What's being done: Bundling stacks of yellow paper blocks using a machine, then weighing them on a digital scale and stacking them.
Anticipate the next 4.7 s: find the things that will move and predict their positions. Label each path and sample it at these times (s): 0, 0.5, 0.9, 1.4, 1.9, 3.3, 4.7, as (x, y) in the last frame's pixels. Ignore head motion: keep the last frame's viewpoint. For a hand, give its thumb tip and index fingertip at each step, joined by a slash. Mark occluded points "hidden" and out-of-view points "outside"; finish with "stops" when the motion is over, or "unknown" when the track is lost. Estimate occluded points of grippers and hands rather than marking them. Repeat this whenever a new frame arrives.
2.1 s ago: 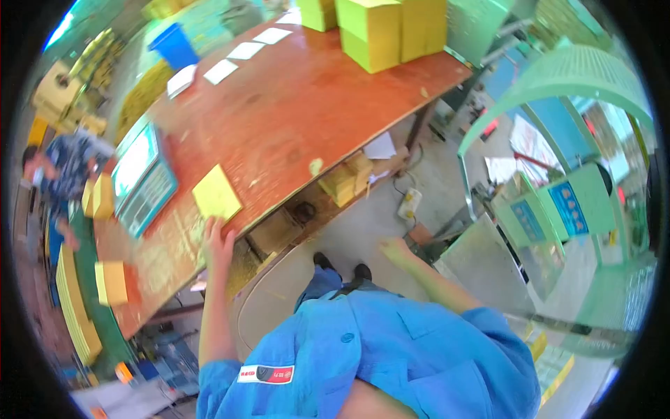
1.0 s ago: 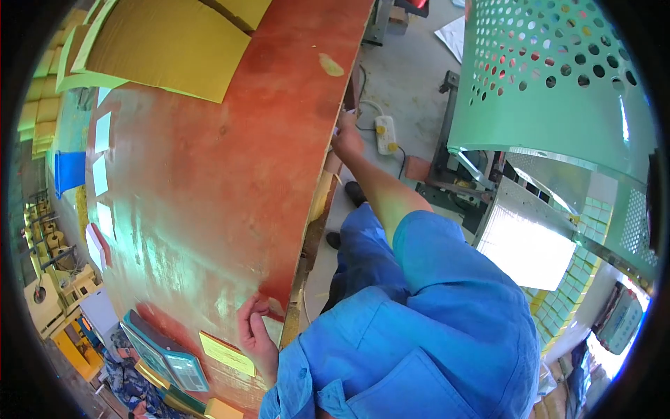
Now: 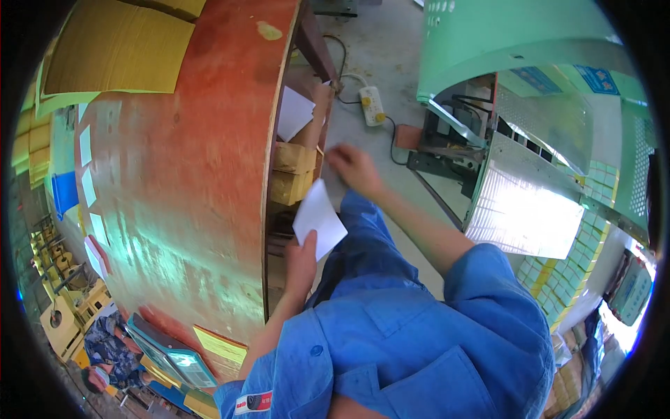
stack of yellow paper: (118, 50) (118, 50) (118, 50) (118, 50) (118, 50) (118, 50) (247, 312)
white paper sheet: (318, 221) (319, 227) (328, 234) (207, 288) hidden (78, 61) (195, 359)
white paper sheet: (294, 112) (305, 108) (308, 104) (328, 180) (142, 133) (135, 142) (368, 293)
left hand: (311, 232)/(314, 230) (314, 240)/(316, 234) (317, 246)/(317, 242) (201, 302)/(192, 281) unknown
right hand: (324, 165)/(328, 164) (309, 108)/(318, 108) (331, 105)/(333, 103) (374, 184)/(369, 189) (197, 108)/(200, 105) (193, 119)/(194, 112) (328, 283)/(314, 277)

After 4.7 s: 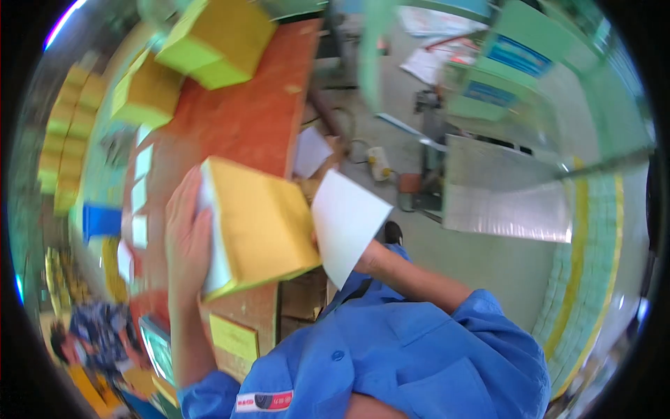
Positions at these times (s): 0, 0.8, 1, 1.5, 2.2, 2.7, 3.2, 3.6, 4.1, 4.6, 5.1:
stack of yellow paper: (260, 226) (512, 190) (509, 193) (503, 195) (512, 193) (513, 193) (510, 176) (523, 167) (552, 159) (558, 158) (539, 162)
white paper sheet: (215, 236) (462, 192) (457, 201) (455, 185) hidden hidden hidden hidden hidden hidden hidden
white paper sheet: (347, 223) (538, 190) (535, 191) (529, 203) (540, 193) (541, 190) hidden hidden hidden hidden hidden
left hand: (203, 217)/(198, 180) (456, 193)/(451, 178) (453, 195)/(449, 181) (455, 192)/(459, 186) (460, 190)/(464, 188) (459, 187)/(465, 185) (463, 203)/(460, 190) (482, 191)/(480, 186) (506, 171)/(500, 155) (519, 169)/(515, 149) (512, 168)/(507, 153)
right hand: (323, 236)/(314, 235) (554, 197)/(550, 197) (545, 200)/(540, 198) (534, 207)/(531, 200) (547, 191)/(535, 190) (548, 190)/(535, 188) (547, 186)/(543, 171) (557, 184)/(558, 173) (571, 165)/(574, 144) (548, 163)/(549, 137) (557, 194)/(561, 184)

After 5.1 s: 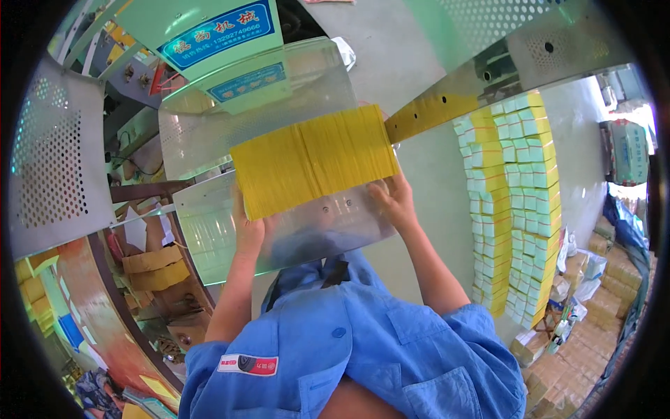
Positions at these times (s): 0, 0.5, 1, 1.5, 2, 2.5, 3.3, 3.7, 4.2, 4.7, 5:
stack of yellow paper: (315, 160) (304, 197) (305, 198) (303, 197) (305, 188) (298, 143) (299, 139) (299, 139) (283, 191) (271, 222) (272, 223)
white paper sheet: hidden hidden (371, 178) hidden hidden hidden (349, 121) (348, 122) (333, 170) (321, 200) (322, 204)
left hand: (262, 196)/(255, 175) (236, 203)/(253, 204) (223, 200)/(241, 197) (227, 198)/(246, 194) (239, 196)/(258, 177) (249, 151)/(249, 132) (248, 144)/(254, 142) (249, 143)/(258, 140) (221, 207)/(238, 198) (217, 225)/(236, 219) (215, 230)/(235, 224)
right hand: (377, 185)/(384, 165) (352, 180)/(365, 180) (369, 175)/(360, 173) (375, 175)/(364, 173) (371, 167)/(356, 153) (360, 125)/(347, 117) (352, 123)/(339, 126) (353, 124)/(341, 126) (343, 168)/(328, 160) (329, 215)/(325, 201) (331, 212)/(320, 203)

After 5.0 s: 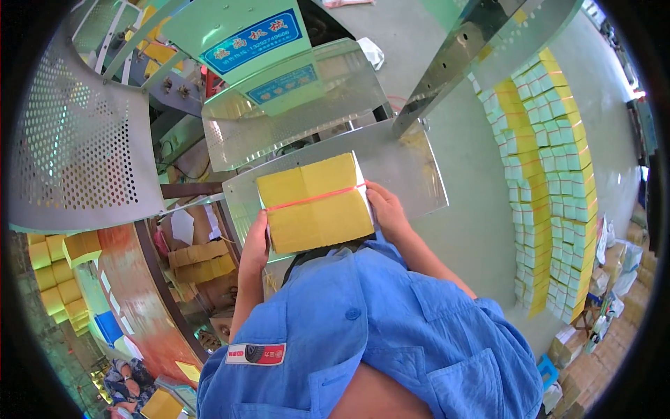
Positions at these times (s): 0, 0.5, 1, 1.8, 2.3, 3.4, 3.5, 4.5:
stack of yellow paper: (315, 203) (315, 206) (313, 208) (316, 206) (319, 194) (433, 228) (443, 231) (507, 112)
white paper sheet: (361, 184) (359, 181) (365, 191) (363, 185) hidden (485, 257) (492, 258) (535, 116)
left hand: (262, 210)/(280, 206) (263, 221)/(267, 222) (254, 223)/(269, 209) (256, 201)/(273, 199) (269, 221)/(266, 200) (381, 227)/(388, 218) (399, 229)/(404, 220) (501, 88)/(504, 93)
right hand: (369, 191)/(359, 184) (368, 189)/(361, 180) (378, 174)/(373, 159) (376, 176)/(373, 167) (382, 166)/(378, 146) (486, 255)/(483, 242) (495, 260)/(492, 248) (538, 117)/(531, 115)

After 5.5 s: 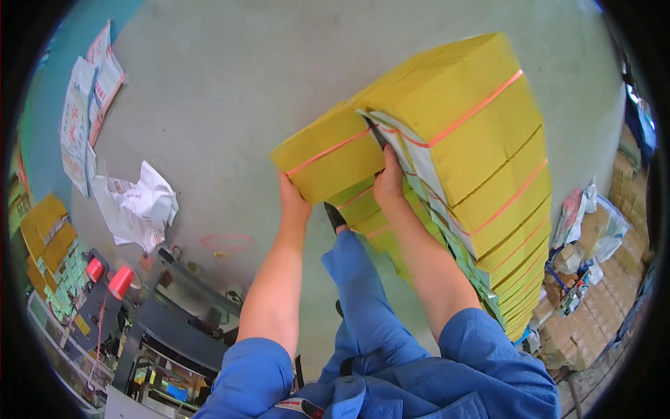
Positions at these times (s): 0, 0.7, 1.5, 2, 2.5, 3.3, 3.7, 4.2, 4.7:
stack of yellow paper: (329, 155) (345, 139) hidden hidden hidden hidden hidden hidden hidden
white paper sheet: hidden hidden (175, 379) (175, 379) (175, 379) (178, 378) (189, 388) (203, 400) (208, 405)
white paper sheet: hidden hidden hidden hidden hidden hidden (179, 378) (176, 372) (174, 365)
left hand: (282, 163)/(298, 154) (306, 274)/(295, 265) (351, 395)/(351, 388) (351, 394)/(353, 388) (317, 407)/(319, 403) (225, 409)/(224, 405) (202, 400)/(200, 396) (211, 398)/(213, 396) (217, 403)/(218, 400)
right hand: (388, 145)/(383, 138) (395, 253)/(394, 248) (327, 317)/(329, 312) (297, 338)/(298, 333) (260, 375)/(260, 371) (178, 369)/(175, 363) (192, 384)/(191, 382) (178, 370)/(175, 366) (178, 364)/(177, 360)

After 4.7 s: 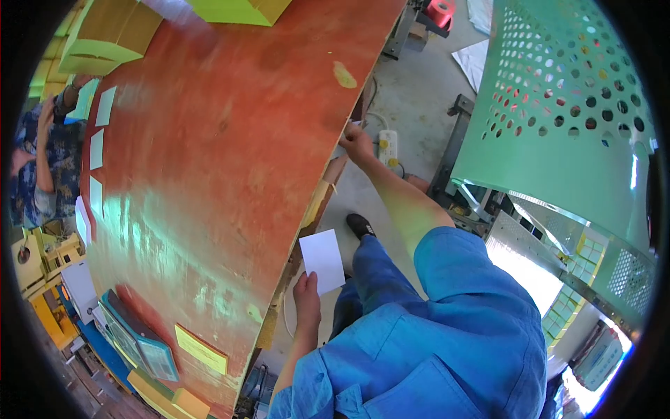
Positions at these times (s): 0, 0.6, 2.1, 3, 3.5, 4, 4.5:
stack of yellow paper: (239, 10) (239, 10) (239, 10) outside (226, 101) (268, 275) (478, 307)
white paper sheet: (322, 261) (318, 332) outside outside (135, 78) (209, 390) hidden
white paper sheet: (347, 131) (362, 184) (202, 81) outside (334, 155) (349, 305) (534, 330)
left hand: (312, 273)/(319, 271) (301, 302)/(306, 293) outside outside (152, 8)/outside (186, 323)/(181, 255) (493, 322)/(500, 279)
right hand: (338, 139)/(345, 136) (389, 189)/(392, 188) (253, 82)/(256, 82) outside (369, 154)/(355, 144) (365, 299)/(352, 283) (538, 329)/(536, 315)

